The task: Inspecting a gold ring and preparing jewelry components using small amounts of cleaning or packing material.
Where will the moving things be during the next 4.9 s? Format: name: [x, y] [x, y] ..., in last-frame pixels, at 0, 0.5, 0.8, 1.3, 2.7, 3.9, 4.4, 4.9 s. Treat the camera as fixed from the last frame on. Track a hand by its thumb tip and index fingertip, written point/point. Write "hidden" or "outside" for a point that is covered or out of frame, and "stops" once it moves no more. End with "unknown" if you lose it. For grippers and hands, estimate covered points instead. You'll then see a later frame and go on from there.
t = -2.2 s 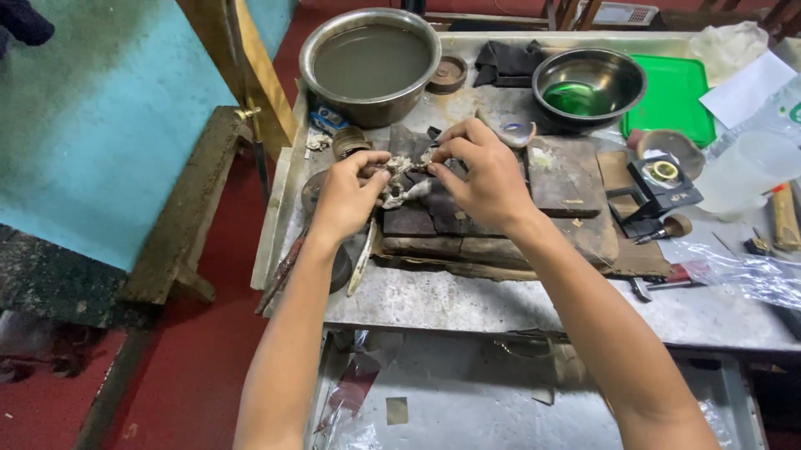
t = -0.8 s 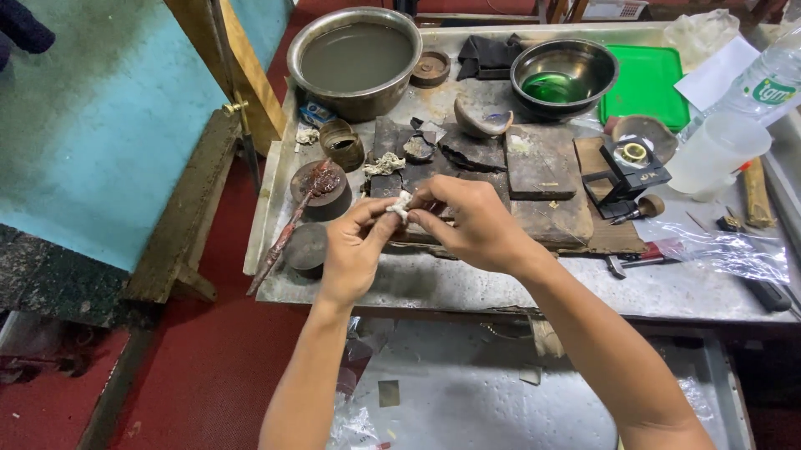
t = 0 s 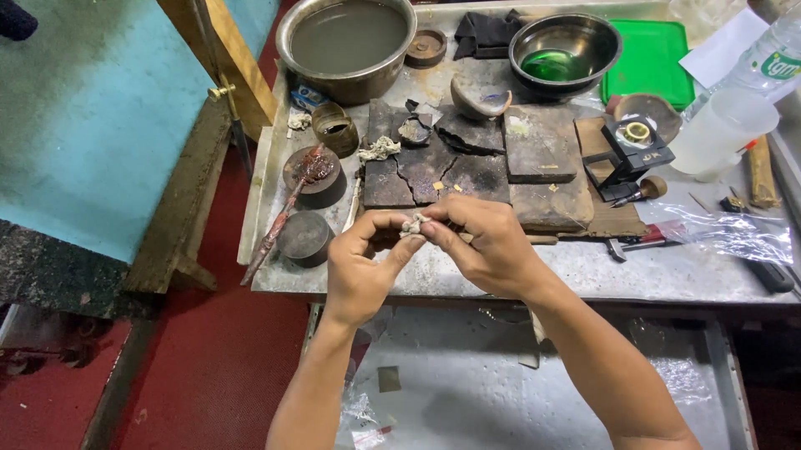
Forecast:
crumpled off-white cleaning wad: [414, 225] [410, 220] [419, 219] [417, 228] [421, 238] [431, 247] [429, 250] [438, 260]
left hand: [420, 235]/[412, 221] [408, 222]/[407, 216] [418, 227]/[415, 215] [418, 232]/[414, 221] [421, 242]/[421, 225] [425, 246]/[422, 237] [425, 249]/[426, 239] [432, 260]/[434, 249]
right hand: [427, 219]/[417, 222] [432, 219]/[410, 200] [436, 221]/[425, 213] [436, 217]/[424, 213] [439, 232]/[432, 226] [443, 233]/[429, 225] [436, 251]/[433, 242] [447, 259]/[443, 252]

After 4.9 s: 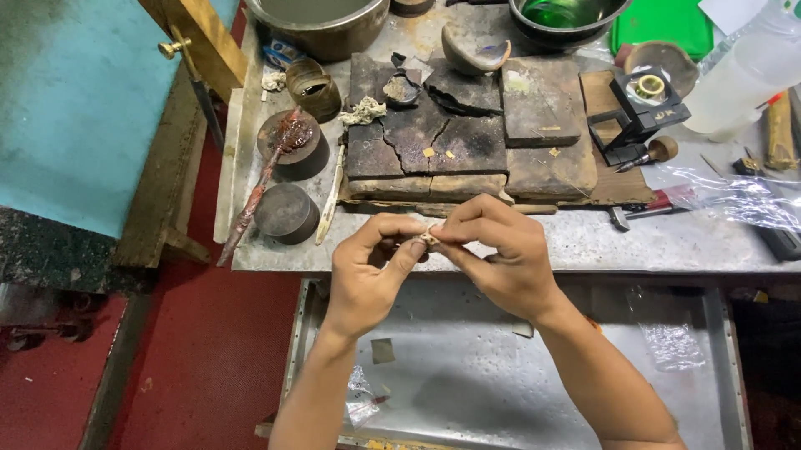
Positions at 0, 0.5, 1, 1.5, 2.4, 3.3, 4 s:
crumpled off-white cleaning wad: [427, 239] [428, 247] [429, 260] [426, 253] [438, 266] [427, 271] [438, 296]
gold ring: hidden hidden [444, 257] [442, 253] hidden [452, 263] [452, 287]
left hand: [421, 239]/[422, 226] [419, 248]/[421, 237] [427, 260]/[427, 244] [421, 257]/[425, 245] [431, 266]/[428, 256] [418, 275]/[418, 260] [434, 303]/[431, 291]
right hand: [437, 238]/[432, 231] [441, 247]/[437, 243] [444, 256]/[442, 254] [446, 250]/[441, 249] [456, 257]/[447, 268] [465, 253]/[457, 254] [465, 276]/[454, 273]

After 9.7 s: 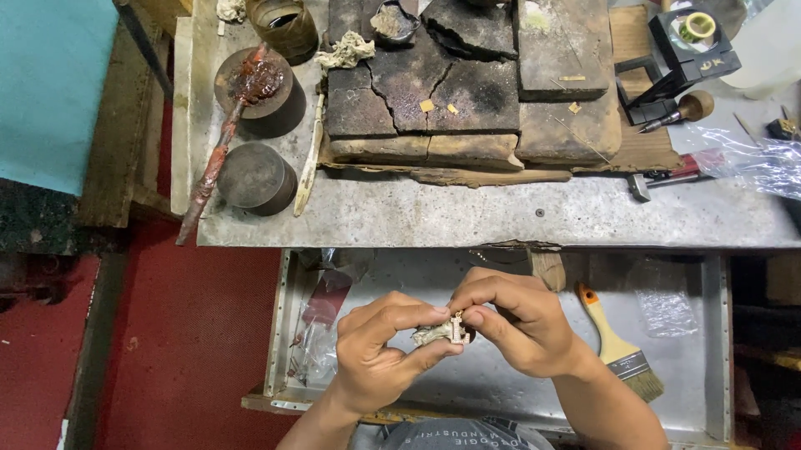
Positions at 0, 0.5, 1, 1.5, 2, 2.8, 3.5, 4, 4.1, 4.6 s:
crumpled off-white cleaning wad: [433, 334] [432, 334] [432, 334] [431, 333] [431, 333] [429, 332] [428, 331] [426, 315] [426, 305] [412, 299]
gold ring: [458, 326] [457, 326] [458, 326] [457, 326] [456, 325] [455, 324] [454, 324] [452, 310] [450, 299] [440, 294]
left hand: [461, 347]/[441, 312] [460, 346]/[440, 312] [460, 346]/[440, 312] [460, 346]/[441, 312] [460, 346]/[440, 312] [458, 346]/[438, 312] [457, 345]/[437, 311] [438, 328]/[432, 298] [441, 327]/[436, 290] [431, 304]/[433, 287]
right hand: [470, 313]/[450, 309] [470, 312]/[450, 308] [470, 312]/[450, 309] [470, 313]/[450, 309] [469, 311]/[449, 308] [468, 312]/[448, 307] [465, 311]/[446, 306] [466, 305]/[457, 293] [461, 301]/[459, 290] [444, 314]/[452, 281]

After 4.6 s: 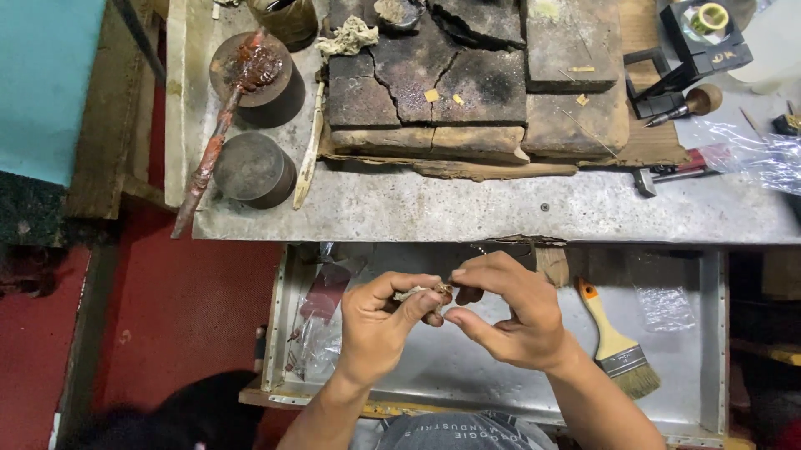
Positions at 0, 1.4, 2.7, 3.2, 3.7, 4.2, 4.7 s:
crumpled off-white cleaning wad: [416, 295] [444, 295] [444, 295] [459, 278] [485, 191] [482, 211] [482, 211]
gold ring: [444, 290] [462, 294] hidden [418, 283] [417, 296] hidden hidden
left hand: [435, 300]/[437, 283] [448, 313]/[442, 274] [436, 294]/[437, 286] [415, 285]/[421, 278] [411, 293]/[418, 276] [438, 301]/[454, 297] [486, 428]/[493, 402]
right hand: [449, 311]/[458, 276] [462, 310]/[470, 297] [452, 304]/[455, 289] [471, 298]/[466, 286] [524, 217]/[516, 224] [429, 393]/[420, 350] outside/[518, 435]

